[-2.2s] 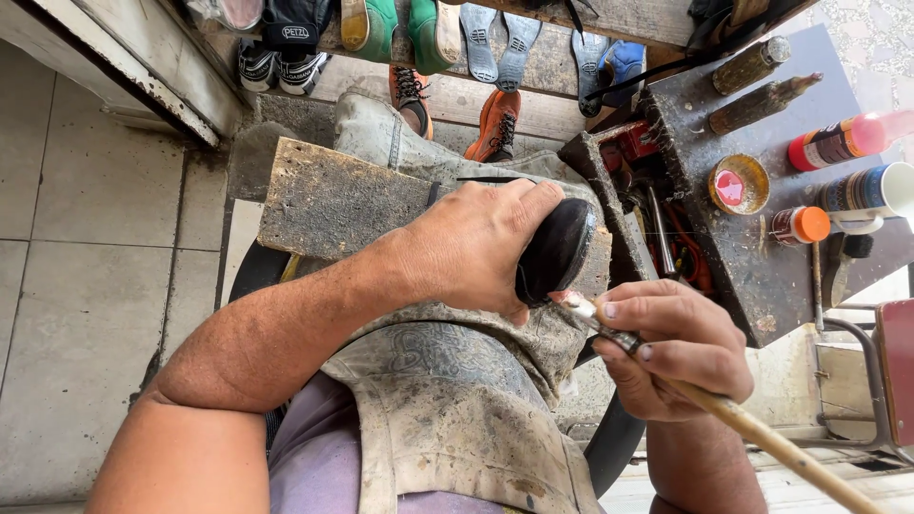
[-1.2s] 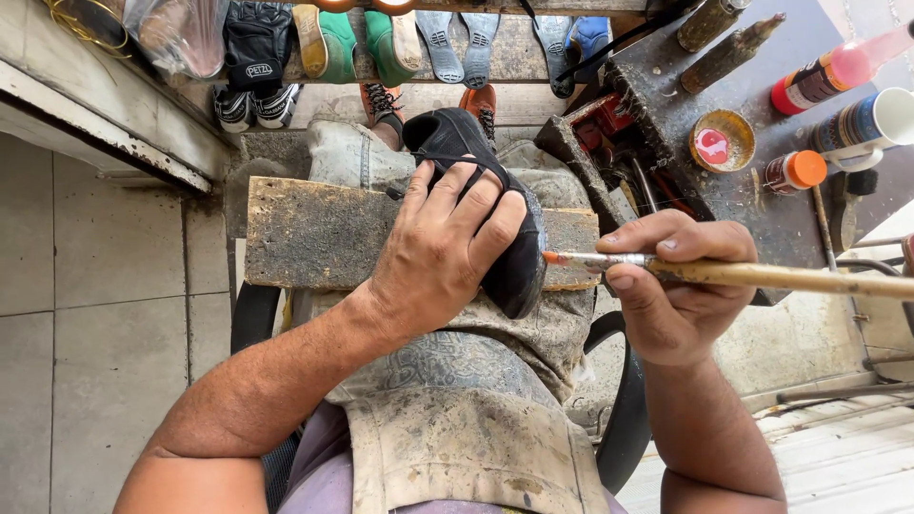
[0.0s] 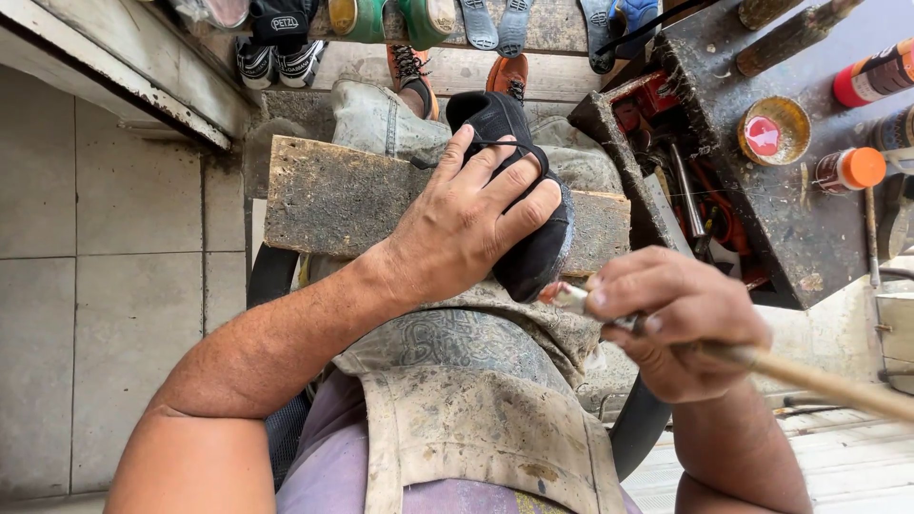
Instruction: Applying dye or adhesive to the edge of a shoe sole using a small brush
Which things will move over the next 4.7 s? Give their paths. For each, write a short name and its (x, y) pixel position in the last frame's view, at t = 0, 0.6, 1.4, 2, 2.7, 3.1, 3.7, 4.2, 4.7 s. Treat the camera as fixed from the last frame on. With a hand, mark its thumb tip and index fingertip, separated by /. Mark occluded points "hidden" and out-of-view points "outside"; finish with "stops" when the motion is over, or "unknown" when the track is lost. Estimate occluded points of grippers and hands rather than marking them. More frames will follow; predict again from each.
black suede shoe: (514, 197) (519, 191) (527, 228) (522, 248) (506, 255) (505, 256) (541, 227) (536, 194) (537, 191)
long wooden-handled brush: (735, 353) (774, 246) (745, 383) (802, 237) (767, 362) (743, 396) (807, 300) (802, 324) (756, 243)
left hand: (525, 215)/(552, 191) (525, 208)/(554, 188) (503, 281)/(544, 191) (511, 323)/(520, 213) (521, 322)/(532, 204) (520, 321)/(527, 208) (524, 275)/(546, 178) (551, 228)/(562, 168) (554, 222)/(526, 171)
right hand: (610, 333)/(648, 333) (651, 249)/(699, 226) (616, 330)/(661, 336) (676, 213)/(720, 204) (627, 295)/(694, 295) (598, 322)/(655, 323) (668, 271)/(755, 261) (657, 285)/(716, 273) (606, 228)/(657, 229)

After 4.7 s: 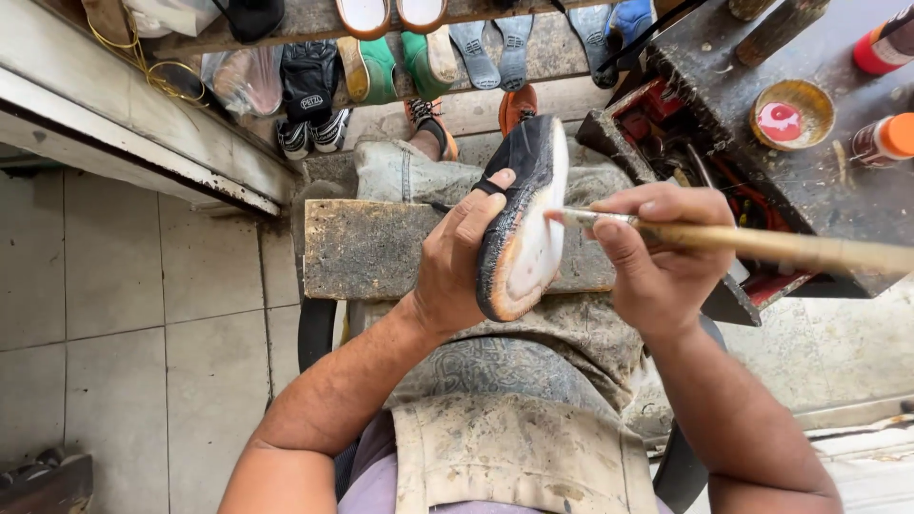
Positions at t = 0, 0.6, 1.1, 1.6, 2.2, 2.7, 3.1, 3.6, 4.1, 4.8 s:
black suede shoe: (521, 218) (520, 212) (512, 206) (493, 218) (485, 213) (502, 226) (502, 228) (525, 237) (514, 261) (499, 259)
long wooden-handled brush: (735, 240) (740, 224) (710, 226) outside outside outside outside (817, 163) (802, 181) (764, 208)
left hand: (546, 244)/(504, 203) (523, 246)/(524, 216) (524, 229)/(533, 206) (514, 291)/(495, 160) (455, 195)/(472, 154) (485, 210)/(493, 160) (494, 215)/(499, 161) (522, 228)/(535, 166) (534, 262)/(549, 174) (449, 243)/(491, 190)
right hand: (590, 244)/(637, 239) (605, 240)/(651, 230) (604, 253)/(647, 223) (807, 145)/(832, 149) (810, 116)/(829, 111) (886, 126)/(873, 135) (858, 133)/(868, 138) (765, 167)/(805, 141) (669, 193)/(715, 173) (610, 210)/(653, 208)

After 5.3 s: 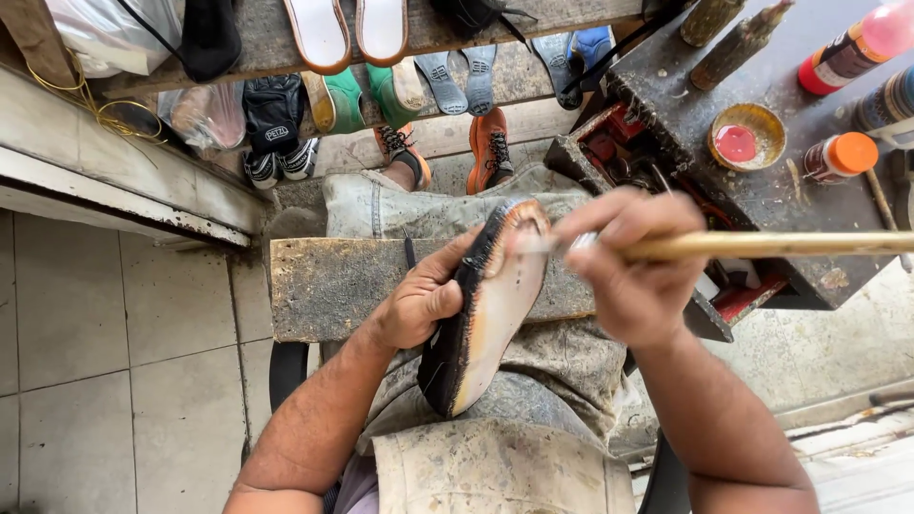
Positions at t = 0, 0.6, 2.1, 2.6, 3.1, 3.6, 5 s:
black suede shoe: (483, 306) (488, 302) (478, 303) (473, 306) (459, 300) (461, 293) (481, 303)
long wooden-handled brush: (721, 244) (712, 224) (710, 191) (674, 233) outside outside (722, 224)
left hand: (450, 287)/(487, 219) (474, 289)/(507, 227) (475, 303)/(506, 233) (492, 270)/(508, 216) (459, 251)/(479, 223) (456, 258)/(469, 221) (502, 268)/(505, 208)
right hand: (587, 233)/(631, 234) (568, 270)/(596, 261) (610, 214)/(647, 199) (572, 259)/(602, 242) (794, 147)/(804, 138) (797, 134)/(817, 124) (642, 240)/(662, 207)

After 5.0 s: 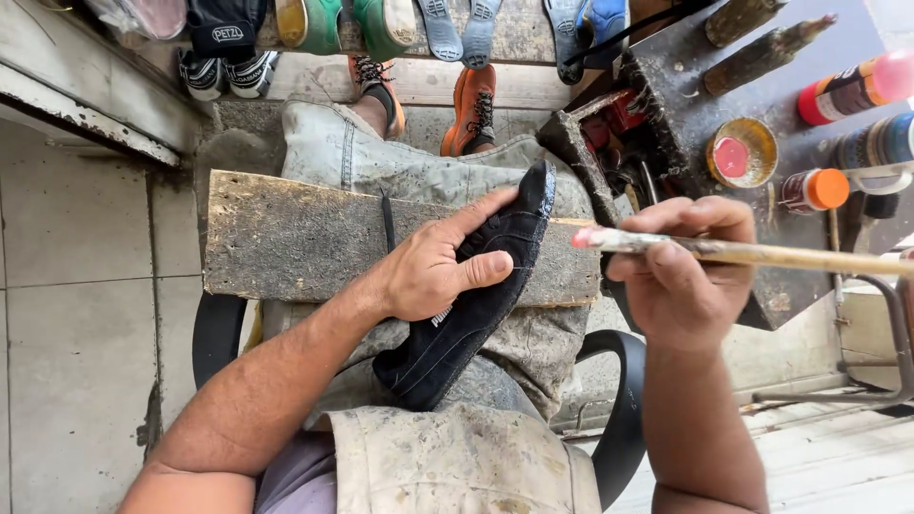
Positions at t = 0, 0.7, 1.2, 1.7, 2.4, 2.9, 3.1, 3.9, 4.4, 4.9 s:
long wooden-handled brush: (754, 254) (754, 220) (713, 240) (665, 301) (676, 303) (728, 233) (748, 199) (710, 265) (659, 329) (628, 390)
left hand: (506, 259)/(513, 187) (507, 285)/(522, 201) (501, 278)/(512, 204) (492, 263)/(502, 201) (497, 267)/(504, 201) (503, 280)/(514, 205) (506, 287)/(519, 207) (506, 278)/(518, 206) (501, 265)/(510, 203) (487, 241)/(493, 201)
right hand: (662, 254)/(691, 222) (642, 224)/(669, 205) (614, 246)/(643, 226) (572, 294)/(612, 284) (574, 290)/(619, 282) (613, 220)/(653, 214) (624, 187)/(659, 182) (599, 274)/(637, 256) (557, 319)/(588, 308) (502, 354)/(530, 351)

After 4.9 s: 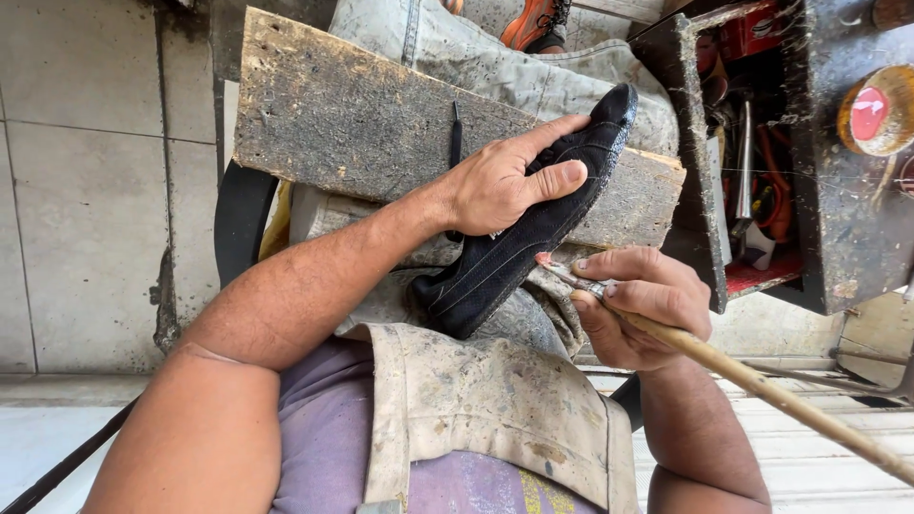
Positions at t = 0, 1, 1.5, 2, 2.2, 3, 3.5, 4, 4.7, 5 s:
black suede shoe: (528, 218) (520, 222) (520, 223) (530, 229) (536, 229) (560, 237) (562, 240) (553, 237) stops
long wooden-handled brush: (728, 367) (710, 378) (745, 362) (806, 310) (840, 284) outside outside outside outside outside
left hand: (582, 163)/(591, 115) (576, 156)/(576, 122) (582, 160)/(584, 123) (596, 172)/(601, 124) (599, 176)/(611, 122) (622, 215)/(652, 127) (622, 221)/(651, 136) (612, 216)/(631, 137) stops
right hand: (578, 298)/(612, 301) (576, 289)/(592, 304) (606, 266)/(623, 282) (657, 233)/(683, 250) (685, 219)/(707, 235) (772, 145)/(825, 140) (760, 187)/(816, 173) (742, 199)/(798, 183) (757, 198)/(808, 182) (746, 203)/(802, 183)

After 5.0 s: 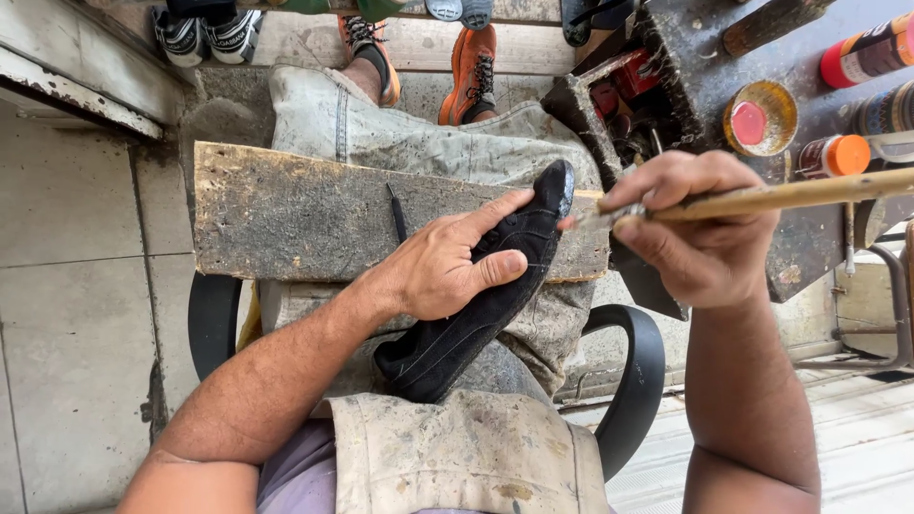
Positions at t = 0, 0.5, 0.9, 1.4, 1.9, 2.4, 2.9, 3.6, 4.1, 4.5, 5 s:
black suede shoe: (481, 290) (477, 287) (476, 279) (468, 279) (466, 277) (476, 295) (476, 275) (456, 228) (465, 220) (471, 224) (475, 220)
long wooden-handled brush: (740, 201) (681, 238) (642, 330) (706, 268) (728, 221) (737, 136) (613, 302) outside outside (854, 214) (879, 178)
left hand: (519, 261)/(527, 191) (514, 253)/(518, 189) (499, 243)/(514, 187) (458, 236)/(492, 198) (449, 245)/(483, 202) (495, 259)/(519, 202) (493, 228)/(510, 189) (434, 214)/(464, 196) (429, 221)/(458, 188) (441, 248)/(455, 184) (462, 244)/(460, 175)
right hand: (617, 234)/(648, 211) (572, 272)/(606, 242) (529, 329)/(556, 320) (564, 236)/(591, 255) (587, 213)/(621, 216) (624, 160)/(650, 144) (507, 328)/(537, 316) (795, 130)/(812, 125) (806, 126)/(827, 120) (838, 143)/(825, 146) (861, 121)/(843, 137)

